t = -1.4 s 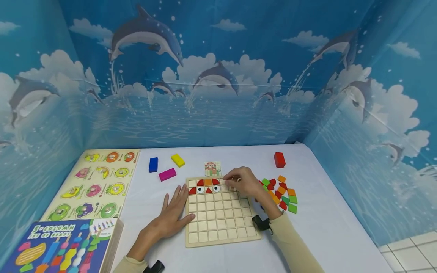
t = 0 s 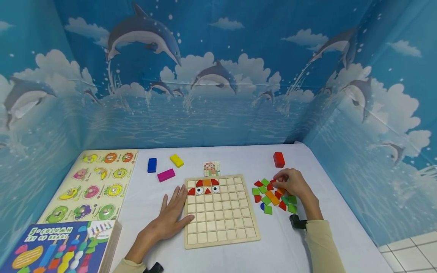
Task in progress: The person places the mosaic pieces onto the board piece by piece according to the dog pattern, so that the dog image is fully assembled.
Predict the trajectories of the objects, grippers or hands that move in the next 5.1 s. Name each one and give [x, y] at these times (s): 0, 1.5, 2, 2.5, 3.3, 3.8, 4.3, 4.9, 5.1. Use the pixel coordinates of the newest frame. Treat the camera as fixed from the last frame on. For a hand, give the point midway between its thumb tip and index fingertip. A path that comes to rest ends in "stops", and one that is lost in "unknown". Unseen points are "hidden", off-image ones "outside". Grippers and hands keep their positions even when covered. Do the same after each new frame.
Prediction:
red quarter-circle tile: [273, 181] [235, 186] [225, 188] stops
right hand: [280, 183] [241, 184] [229, 186] [229, 187] [225, 183] [251, 182] [264, 190] [264, 191] [259, 189]

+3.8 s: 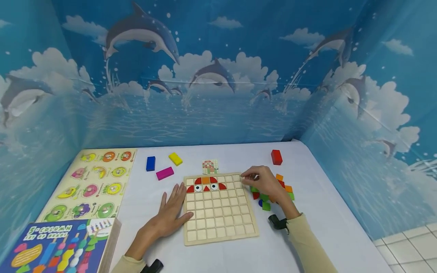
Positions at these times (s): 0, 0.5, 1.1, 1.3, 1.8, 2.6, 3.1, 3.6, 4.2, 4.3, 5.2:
green square tile: [254, 189] [254, 189] [255, 188] [249, 187] [207, 195] [191, 197] stops
right hand: [249, 180] [262, 187] [262, 188] [257, 186] [215, 192] [198, 194] [200, 194] [223, 187] [257, 180] [259, 180] [264, 180]

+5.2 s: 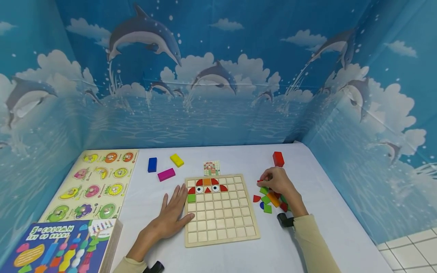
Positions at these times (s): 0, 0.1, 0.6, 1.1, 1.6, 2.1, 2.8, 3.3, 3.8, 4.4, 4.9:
red quarter-circle tile: [259, 182] [259, 182] [259, 185] [230, 195] [204, 200] [200, 198] stops
right hand: [266, 182] [266, 183] [266, 183] [236, 192] [210, 197] [206, 196] [211, 193] [246, 185] [268, 186] [272, 185] [273, 184]

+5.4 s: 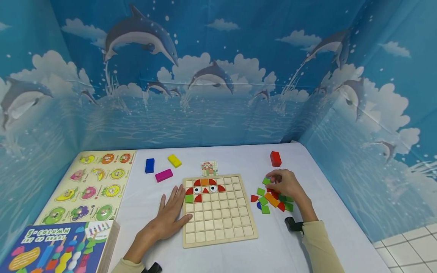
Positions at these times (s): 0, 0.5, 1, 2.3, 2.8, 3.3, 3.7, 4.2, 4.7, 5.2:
red quarter-circle tile: [274, 193] [274, 193] [274, 193] [262, 186] [232, 195] [218, 197] [216, 197] stops
right hand: [273, 182] [272, 183] [274, 186] [266, 187] [238, 196] [223, 197] [220, 196] [224, 198] [226, 198] [258, 188]

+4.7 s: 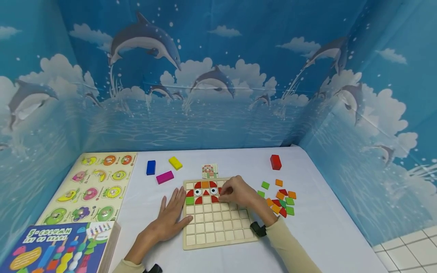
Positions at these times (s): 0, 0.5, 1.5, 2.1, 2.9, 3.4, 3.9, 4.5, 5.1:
green square tile: [261, 195] [261, 195] [261, 194] [242, 194] [224, 197] stops
right hand: [226, 200] [258, 190] [268, 195] [249, 190] [232, 194] [232, 195] [234, 194] [260, 192] [261, 200]

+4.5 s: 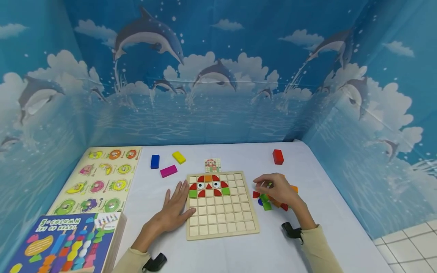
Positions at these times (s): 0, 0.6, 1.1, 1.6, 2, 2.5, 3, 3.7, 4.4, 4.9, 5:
red quarter-circle tile: [255, 195] [256, 194] [256, 194] [249, 193] [208, 201] [193, 202] stops
right hand: [262, 186] [263, 194] [261, 194] [254, 191] [215, 198] [200, 200] [204, 202] [206, 202] [265, 190] [282, 194] [282, 194]

